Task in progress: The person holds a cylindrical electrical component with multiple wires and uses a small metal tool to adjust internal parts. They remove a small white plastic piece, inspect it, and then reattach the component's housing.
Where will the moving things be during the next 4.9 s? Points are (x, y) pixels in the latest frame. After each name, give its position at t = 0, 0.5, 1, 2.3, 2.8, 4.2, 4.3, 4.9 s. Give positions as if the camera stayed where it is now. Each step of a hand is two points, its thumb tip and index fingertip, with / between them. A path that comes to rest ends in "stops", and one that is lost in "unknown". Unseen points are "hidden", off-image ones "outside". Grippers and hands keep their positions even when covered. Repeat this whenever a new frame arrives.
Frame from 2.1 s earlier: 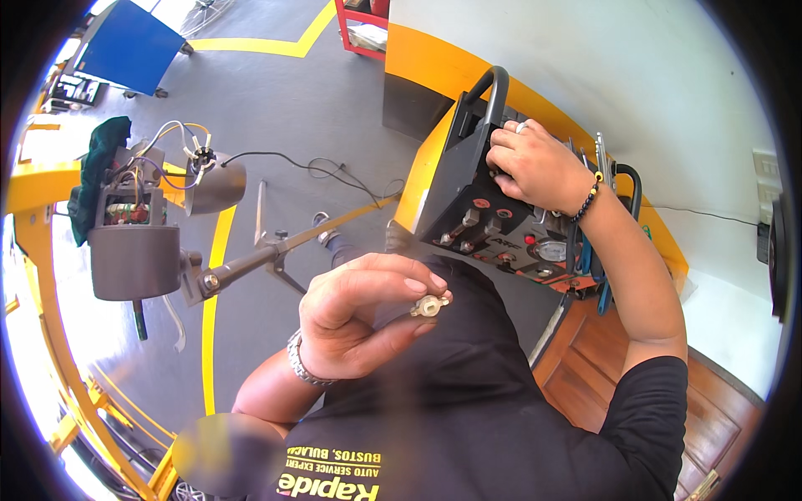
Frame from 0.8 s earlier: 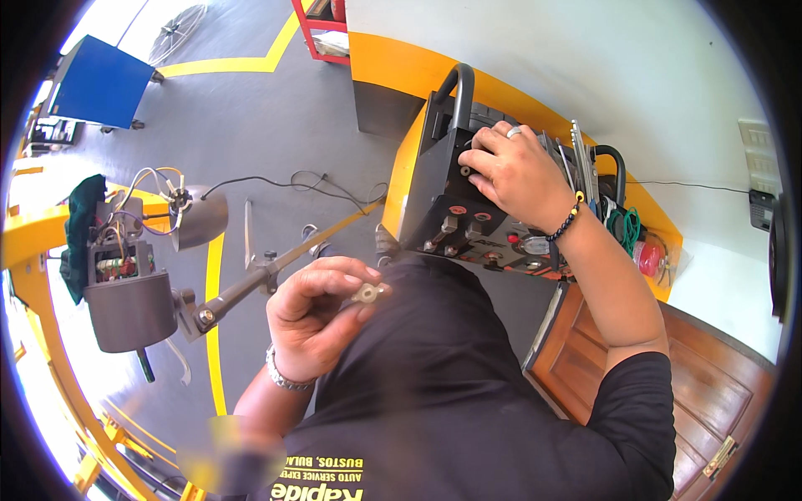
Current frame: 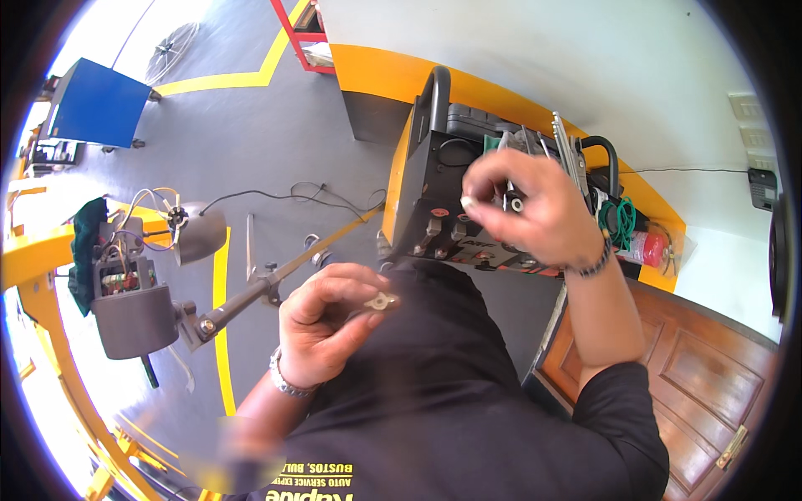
white plastic rotor with brass contact tabs: (381, 301) (438, 324) (451, 350) (524, 375) (463, 395) (174, 386) hidden hidden
small white ring with coil spring: (467, 202) (441, 322) hidden (525, 383) (468, 404) (178, 395) hidden hidden
left hand: (379, 318)/(372, 295) (429, 343)/(424, 306) (436, 356)/(441, 331) (454, 360)/(468, 343) (455, 413)/(465, 389) (193, 403)/(157, 375) (195, 398)/(161, 374) (224, 361)/(199, 324)
right hand: (475, 211)/(475, 199) (453, 334)/(451, 311) (464, 356)/(467, 333) (505, 375)/(534, 358) (475, 422)/(459, 387) (189, 409)/(162, 372) (188, 405)/(162, 373) (218, 362)/(206, 326)

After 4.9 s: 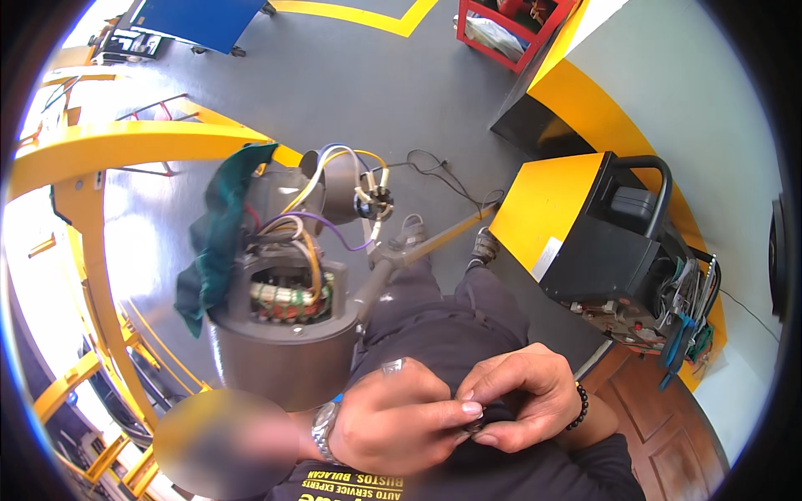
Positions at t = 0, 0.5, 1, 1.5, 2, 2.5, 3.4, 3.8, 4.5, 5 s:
white plastic rotor with brass contact tabs: hidden hidden (546, 318) (548, 370) (566, 403) (598, 407) (610, 412) (625, 401) (640, 399) (650, 399)
small white ring with coil spring: hidden hidden (548, 325) (545, 376) (562, 405) (594, 409) (605, 413) (620, 402) (635, 402) (636, 408)
left hand: (458, 425)/(477, 407) (520, 363)/(536, 335) (532, 354)/(528, 308) (534, 379)/(544, 374) (553, 409)/(563, 405) (568, 411)/(592, 421) (589, 410)/(607, 418) (601, 406)/(619, 408) (617, 407)/(638, 409) (616, 410)/(638, 417)
right hand: (477, 439)/(474, 404) (534, 363)/(530, 334) (552, 323)/(544, 314) (570, 361)/(552, 362) (584, 387)/(577, 393) (604, 413)/(607, 407) (611, 421)/(630, 417) (623, 410)/(642, 406) (635, 408)/(651, 403) (647, 406)/(659, 402)

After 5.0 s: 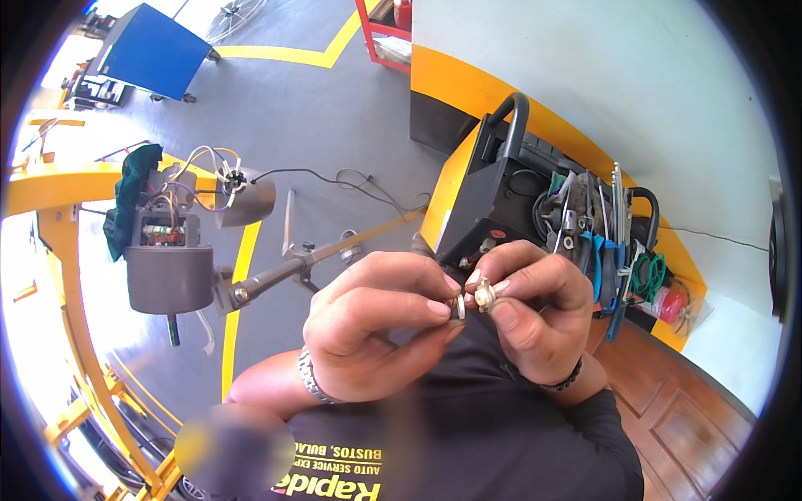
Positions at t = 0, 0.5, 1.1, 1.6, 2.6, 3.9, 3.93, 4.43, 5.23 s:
white plastic rotor with brass contact tabs: (485, 296) (512, 296) (512, 308) (504, 315) (497, 337) (459, 308) (455, 301) (404, 291) (412, 320)
small white ring with coil spring: (459, 307) (464, 308) (476, 325) (458, 334) (420, 331) (413, 295) (403, 292) (352, 282) (398, 331)
left hand: (445, 321)/(439, 306) (450, 325)/(446, 306) (456, 341)/(455, 324) (445, 352)/(433, 331) (378, 333)/(398, 290) (410, 317)/(397, 298) (399, 312)/(387, 297) (332, 287)/(339, 282) (412, 343)/(382, 336)
right hand: (490, 309)/(501, 296) (528, 298)/(527, 296) (533, 305)/(528, 302) (526, 312)/(519, 311) (497, 350)/(511, 331) (463, 323)/(468, 301) (461, 317)/(466, 294) (423, 294)/(420, 289) (420, 334)/(420, 318)

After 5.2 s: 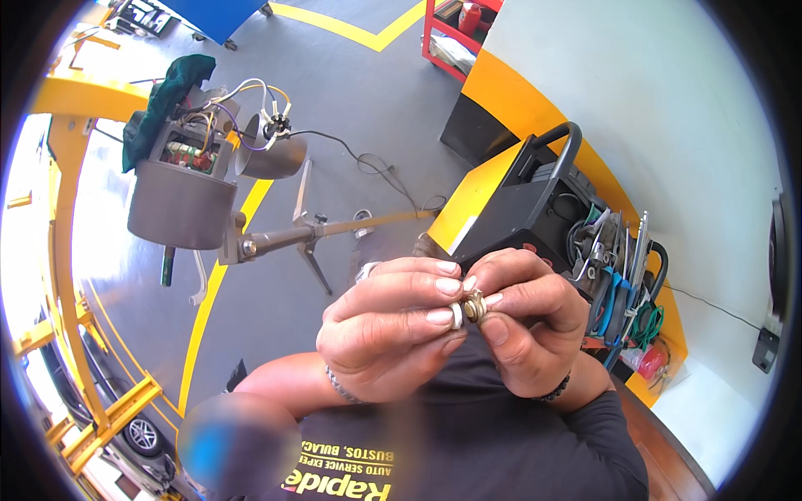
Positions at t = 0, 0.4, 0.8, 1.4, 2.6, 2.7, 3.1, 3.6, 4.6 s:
white plastic rotor with brass contact tabs: (475, 307) (463, 291) (483, 272) (504, 310) (527, 320) (528, 316) (518, 319) (518, 306) (498, 298)
small white ring with coil spring: (455, 316) (444, 289) (463, 269) (485, 307) (490, 309) (493, 315) (505, 323) (509, 306) (489, 299)
left hand: (460, 333)/(444, 317) (439, 310)/(433, 289) (443, 286)/(454, 272) (469, 324)/(469, 302) (478, 330)/(495, 299) (484, 335)/(501, 304) (490, 338)/(500, 313) (486, 327)/(498, 305) (471, 319)/(472, 298)
right hand: (476, 324)/(488, 306) (468, 309)/(482, 292) (480, 294)/(500, 272) (497, 315)/(522, 312) (516, 327)/(540, 324) (522, 325)/(544, 323) (515, 325)/(534, 324) (512, 315)/(536, 312) (490, 310)/(511, 300)

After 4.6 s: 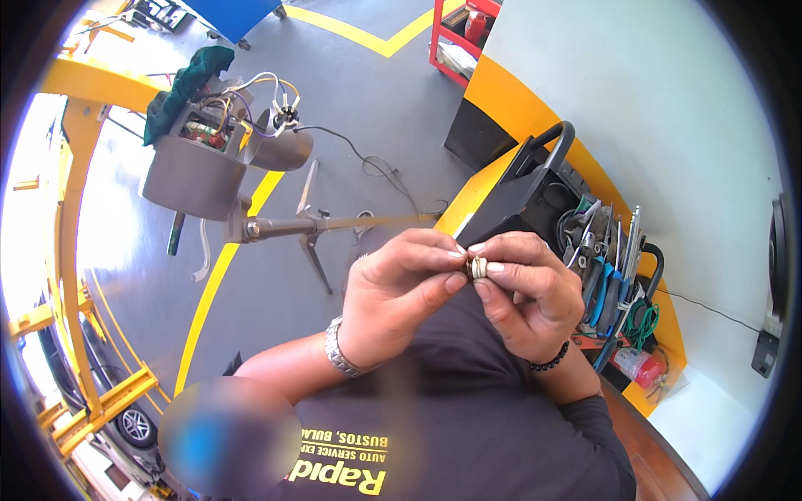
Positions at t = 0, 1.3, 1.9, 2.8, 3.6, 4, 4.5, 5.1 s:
white plastic rotor with brass contact tabs: (481, 267) (479, 211) (329, 123) (323, 91) (298, 122) (294, 128) (297, 124) (300, 99)
small white ring with coil spring: (472, 268) (473, 217) (326, 133) (319, 99) (293, 127) (294, 121) (295, 113) (296, 104)
black rotary switch with wires: (286, 116) (292, 120) (254, 120) (256, 110) (266, 120) (264, 119) (269, 116) (272, 106)
left hand: (455, 288)/(455, 265) (298, 140)/(287, 118) (251, 169)/(276, 144) (258, 158)/(277, 126) (273, 171)/(278, 129) (282, 167)/(276, 123) (282, 169)/(282, 123) (293, 157)/(288, 113)
right hand: (475, 281)/(492, 266) (482, 219)/(493, 212) (338, 117)/(342, 122) (325, 92)/(335, 84) (302, 141)/(291, 109) (305, 141)/(289, 116) (311, 134)/(295, 112) (309, 111)/(295, 83)

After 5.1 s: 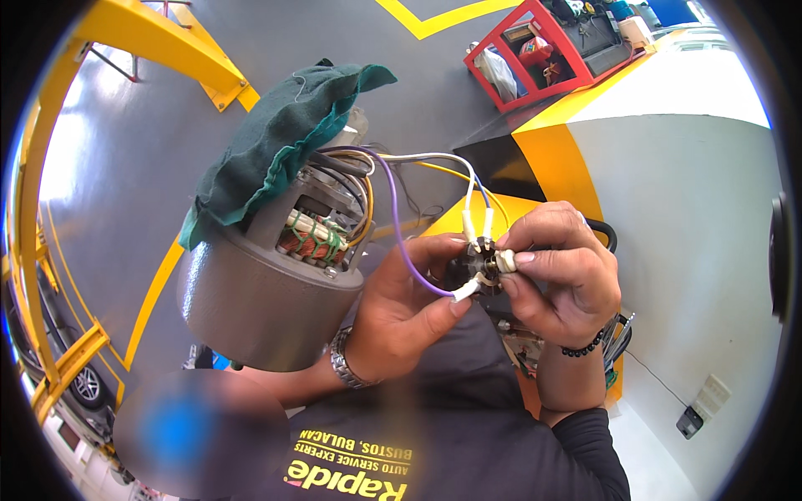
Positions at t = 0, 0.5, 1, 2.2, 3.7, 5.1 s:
white plastic rotor with brass contact tabs: (506, 261) (547, 221) (543, 194) (515, 246) (542, 232) (517, 269)
small white ring with coil spring: (497, 263) (535, 224) (531, 199) (504, 255) (535, 240) (512, 277)
black rotary switch with wires: (479, 266) (491, 247) (488, 239) (457, 226) outside (164, 105)
left hand: (460, 306)/(455, 235) (477, 299)/(462, 221) (461, 300)/(458, 217) (445, 269)/(419, 192) outside (50, 142)/(197, 113)
right hand: (500, 267)/(526, 258) (538, 238)/(563, 229) (535, 216)/(558, 208) (528, 258)/(536, 252) (555, 239)/(554, 241) (528, 281)/(526, 272)

